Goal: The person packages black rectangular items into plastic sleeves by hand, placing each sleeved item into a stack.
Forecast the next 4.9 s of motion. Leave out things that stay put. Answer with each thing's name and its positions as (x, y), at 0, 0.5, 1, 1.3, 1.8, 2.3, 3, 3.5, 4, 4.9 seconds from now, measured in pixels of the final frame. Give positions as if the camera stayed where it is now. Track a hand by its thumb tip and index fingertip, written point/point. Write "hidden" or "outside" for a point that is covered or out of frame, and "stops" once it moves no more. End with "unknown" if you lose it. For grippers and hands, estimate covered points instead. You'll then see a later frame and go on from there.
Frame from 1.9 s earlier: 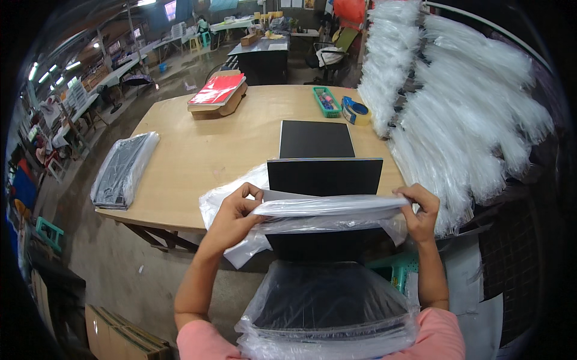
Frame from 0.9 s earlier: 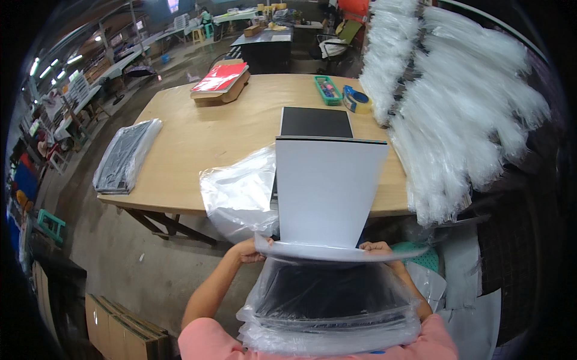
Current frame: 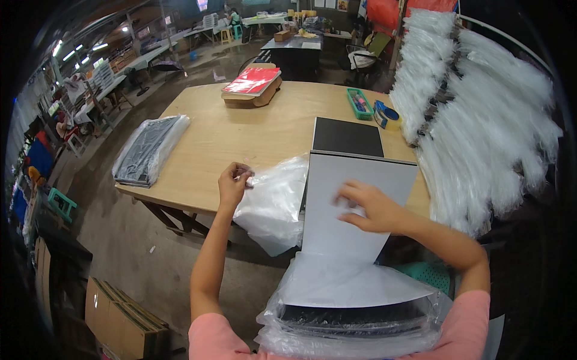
black and white rectangular sheet: (352, 209) (352, 209) (352, 209) (352, 209) (352, 209) (357, 242) (348, 281) stops
clear plastic sleeve: (272, 200) (273, 200) (282, 242) (348, 246) (365, 209) (359, 237) (348, 279) stops
left hand: (252, 171)/(248, 169) (262, 168)/(254, 160) (262, 243)/(275, 251) (276, 275)/(291, 267) (311, 192)/(311, 173) (295, 219)/(302, 224) (236, 197)/(223, 190) (261, 159)/(257, 173) (261, 166)/(246, 147) (262, 179)/(259, 176)
right hand: (345, 219)/(341, 204) (270, 161)/(271, 158) (295, 243)/(299, 246) (401, 236)/(388, 241) (422, 210)/(421, 208) (422, 235)/(419, 238) (382, 263)/(387, 262) (288, 172)/(286, 159) (268, 158)/(270, 155) (268, 155)/(269, 153)

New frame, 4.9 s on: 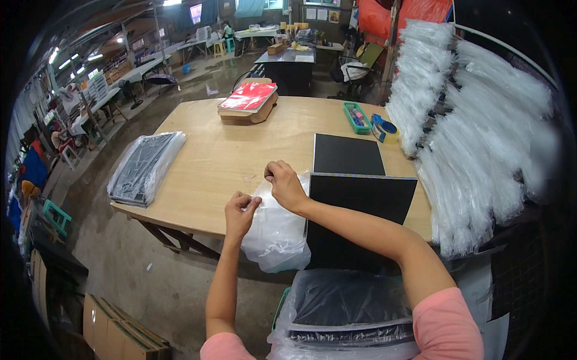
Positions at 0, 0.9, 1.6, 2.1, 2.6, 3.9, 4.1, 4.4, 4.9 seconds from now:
black and white rectangular sheet: (357, 207) (357, 207) (353, 226) (357, 258) (345, 274) (348, 297) (347, 288) (346, 295) (346, 295)
clear plastic sleeve: (275, 225) (371, 275) (351, 210) (356, 250) (344, 273) (345, 295) (345, 287) (344, 296) (344, 296)
clear plastic sleeve: hidden hidden (359, 255) hidden hidden (393, 289) (433, 286) (490, 266) (400, 227)
left hand: (262, 202)/(258, 198) (304, 271)/(320, 262) (304, 197)/(318, 177) (307, 229)/(313, 230) (297, 268)/(298, 269) (348, 315)/(363, 267) (335, 320)/(365, 282) (431, 262)/(416, 187) (375, 202)/(370, 200)
right hand: (267, 178)/(268, 175) (421, 245)/(408, 265) (412, 206)/(415, 191) (424, 236)/(414, 234) (383, 278)/(379, 277) (410, 286)/(413, 278) (466, 282)/(467, 279) (476, 218)/(476, 219) (403, 192)/(404, 193)

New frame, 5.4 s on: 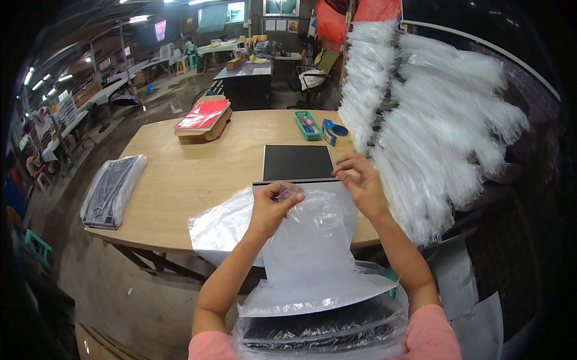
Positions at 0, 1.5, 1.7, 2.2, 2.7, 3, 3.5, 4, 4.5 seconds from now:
black and white rectangular sheet: (305, 229) (305, 229) (305, 229) (305, 229) (305, 229) (305, 229) (316, 269) (326, 293) (317, 294)
clear plastic sleeve: (311, 229) (345, 268) (344, 287) (298, 269) (306, 253) (311, 207) (319, 266) (326, 293) (316, 294)
left hand: (302, 193)/(296, 194) (289, 275)/(300, 269) (296, 281)/(309, 279) (232, 223)/(270, 217) (222, 218)/(239, 227) (253, 207)/(260, 184) (256, 256)/(260, 263) (256, 276)/(253, 277) (200, 218)/(197, 213)
right hand: (331, 176)/(331, 169) (361, 226)/(350, 219) (345, 281)/(339, 270) (370, 281)/(357, 282) (389, 249)/(384, 248) (370, 193)/(370, 185) (371, 257)/(366, 260) (347, 276)/(350, 276) (307, 249)/(314, 237)

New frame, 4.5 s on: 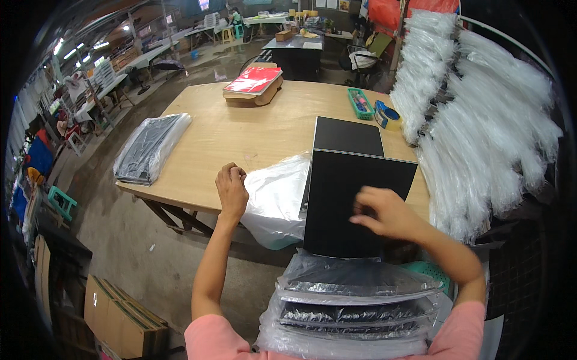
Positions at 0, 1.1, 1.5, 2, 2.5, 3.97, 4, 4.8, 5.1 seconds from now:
black and white rectangular sheet: (353, 203) (353, 203) (353, 203) (353, 203) (353, 203) (364, 249) (361, 250) (348, 266) (348, 266)
clear plastic sleeve: (273, 198) (272, 195) (269, 196) (275, 238) (359, 221) (364, 248) (361, 249) (348, 268) (348, 268)
clear plastic sleeve: hidden hidden hidden hidden hidden (268, 198) (268, 198) (276, 203) (274, 208)
left hand: (244, 180)/(242, 174) (254, 181)/(234, 159) (253, 177)/(246, 166) (252, 228)/(267, 229) (285, 215)/(306, 214) (300, 243)/(300, 246) (300, 244)/(300, 247) (252, 179)/(243, 173) (255, 178)/(252, 173)
right hand: (354, 225)/(363, 214) (263, 176)/(261, 169) (262, 166)/(264, 164) (298, 234)/(304, 243) (435, 233)/(425, 238) (398, 250)/(394, 241) (394, 251)/(390, 244) (399, 226)/(402, 217) (290, 182)/(282, 166)

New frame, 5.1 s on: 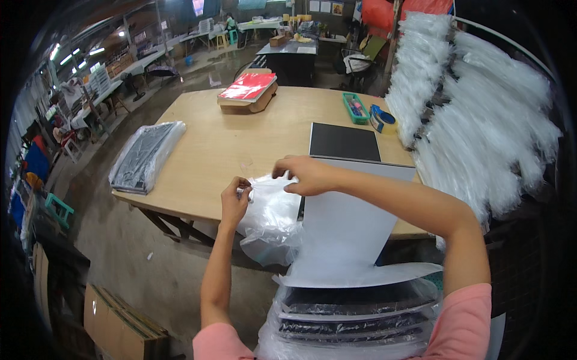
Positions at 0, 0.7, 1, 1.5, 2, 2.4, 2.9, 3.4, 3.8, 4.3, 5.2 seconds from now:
black and white rectangular sheet: (350, 216) (350, 216) (350, 216) (350, 216) (350, 216) (365, 234) (361, 263) (369, 288) stops
clear plastic sleeve: (272, 216) (270, 215) (272, 216) (361, 251) (367, 198) (375, 217) (362, 261) (369, 288) stops
clear plastic sleeve: hidden hidden hidden hidden hidden hidden (266, 201) (272, 202) (273, 202) (269, 202) (305, 213)
left hand: (252, 187)/(250, 182) (257, 183)/(250, 174) (275, 196)/(282, 203) (274, 248)/(297, 247) (309, 181)/(309, 166) (310, 209)/(314, 203) (298, 246)/(301, 252) (253, 217)/(249, 216) (242, 178)/(242, 175) (256, 165)/(250, 158) (241, 237)/(256, 233)
right hand: (288, 191)/(280, 175) (267, 165)/(264, 164) (267, 170)/(266, 168) (415, 231)/(407, 244) (419, 200)/(418, 180) (425, 210)/(420, 204) (393, 259)/(389, 260) (391, 258)/(397, 256) (331, 208)/(335, 196) (265, 166)/(266, 163) (364, 216)/(355, 225)

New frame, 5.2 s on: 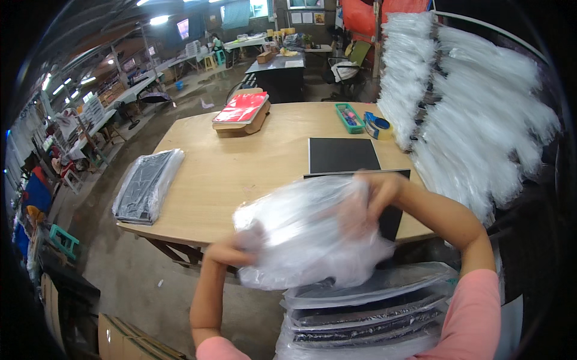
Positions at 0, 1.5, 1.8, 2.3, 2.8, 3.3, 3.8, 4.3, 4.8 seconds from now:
black and white rectangular sheet: (383, 216) (358, 242) (346, 254) (346, 267) (355, 270) (368, 280) stops
clear plastic sleeve: (311, 232) (355, 248) (344, 254) (346, 265) (355, 269) (368, 282) stops
clear plastic sleeve: hidden hidden hidden hidden (257, 222) (328, 181) (350, 184) (359, 205) (357, 224)
left hand: (251, 262)/(265, 257) (300, 255)/(302, 251) (299, 271)/(300, 271) (303, 277)/(299, 274) (234, 193)/(234, 192) (338, 135)/(337, 133) (283, 201)/(284, 176) (372, 182)/(364, 167) (371, 171)/(364, 162)
right hand: (369, 230)/(361, 239) (411, 240)/(399, 236) (403, 275)/(408, 269) (426, 295)/(442, 289) (382, 274)/(402, 258) (406, 219)/(409, 192) (396, 171)/(394, 156) (395, 167)/(395, 161) (399, 157)/(402, 156)

